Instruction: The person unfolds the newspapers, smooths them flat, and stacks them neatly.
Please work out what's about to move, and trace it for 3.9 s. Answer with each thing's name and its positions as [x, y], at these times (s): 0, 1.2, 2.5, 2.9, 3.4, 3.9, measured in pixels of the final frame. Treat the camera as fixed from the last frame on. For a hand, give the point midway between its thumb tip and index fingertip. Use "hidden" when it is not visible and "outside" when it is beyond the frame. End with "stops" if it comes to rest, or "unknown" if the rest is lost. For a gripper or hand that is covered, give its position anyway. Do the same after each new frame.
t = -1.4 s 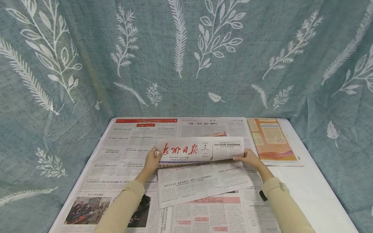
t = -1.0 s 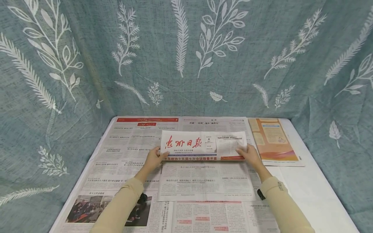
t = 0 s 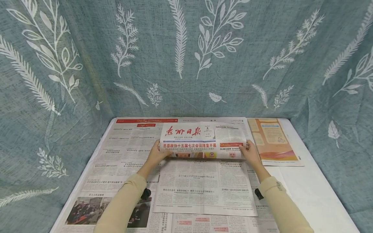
left hand: [162, 144] [180, 158] [180, 166] [177, 163] [182, 162] [199, 164]
right hand: [231, 144] [234, 135] [230, 153] [231, 156] stops

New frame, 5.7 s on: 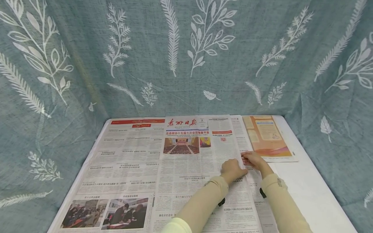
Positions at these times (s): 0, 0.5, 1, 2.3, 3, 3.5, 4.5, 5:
newspaper with red masthead: [201, 172] [200, 172] [200, 171] [205, 172] [200, 173] [196, 174] [188, 174] [183, 174]

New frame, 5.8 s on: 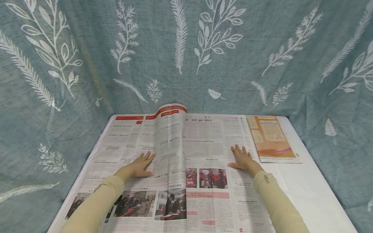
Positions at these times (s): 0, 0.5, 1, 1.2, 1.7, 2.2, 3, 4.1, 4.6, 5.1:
newspaper with red masthead: [182, 170] [172, 171] [174, 169] stops
left hand: [149, 162] [128, 165] [136, 151] [155, 157] [156, 163] [150, 163] [150, 163] unknown

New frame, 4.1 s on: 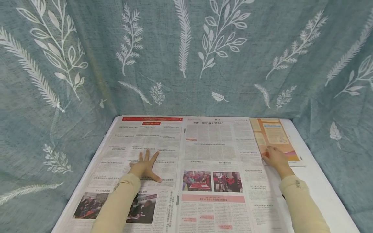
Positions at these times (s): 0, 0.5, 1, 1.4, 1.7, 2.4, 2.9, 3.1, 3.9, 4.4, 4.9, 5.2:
newspaper with orange advert page: [275, 140] [275, 141] [275, 141] [275, 140] [262, 136] [234, 139] [218, 141] stops

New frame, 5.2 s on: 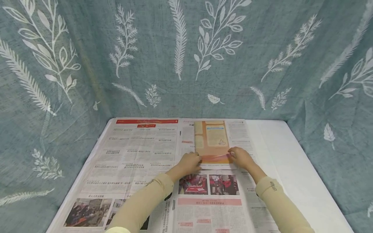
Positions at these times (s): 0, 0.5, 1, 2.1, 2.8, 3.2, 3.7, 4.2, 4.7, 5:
newspaper with orange advert page: [213, 144] [214, 144] [213, 144] [214, 144] [214, 143] [214, 143] [209, 141] [200, 140] [195, 141] [195, 142]
left hand: [193, 164] [198, 164] [195, 167] [195, 160] [199, 150] [195, 150] [185, 148] [162, 141] [155, 153] [151, 156]
right hand: [221, 153] [231, 152] [228, 155] [228, 157] [227, 158] [224, 158] [224, 160] stops

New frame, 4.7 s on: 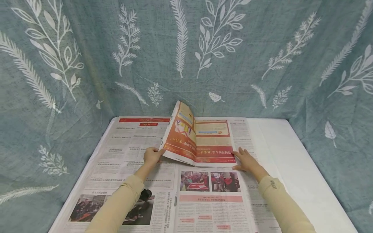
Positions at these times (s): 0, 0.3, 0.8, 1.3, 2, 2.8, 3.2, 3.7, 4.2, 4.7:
newspaper with orange advert page: [196, 139] [196, 140] [196, 141] [197, 143] [197, 146] [197, 151] [198, 154] [200, 157] [200, 163] [200, 163]
left hand: [157, 151] [154, 154] [156, 155] [152, 164] [149, 167] [150, 160] [153, 152] [157, 154] [155, 146] [157, 146]
right hand: [223, 159] [223, 159] [223, 157] [223, 159] [224, 160] [227, 159] [229, 158] [229, 150] [227, 150] [226, 154]

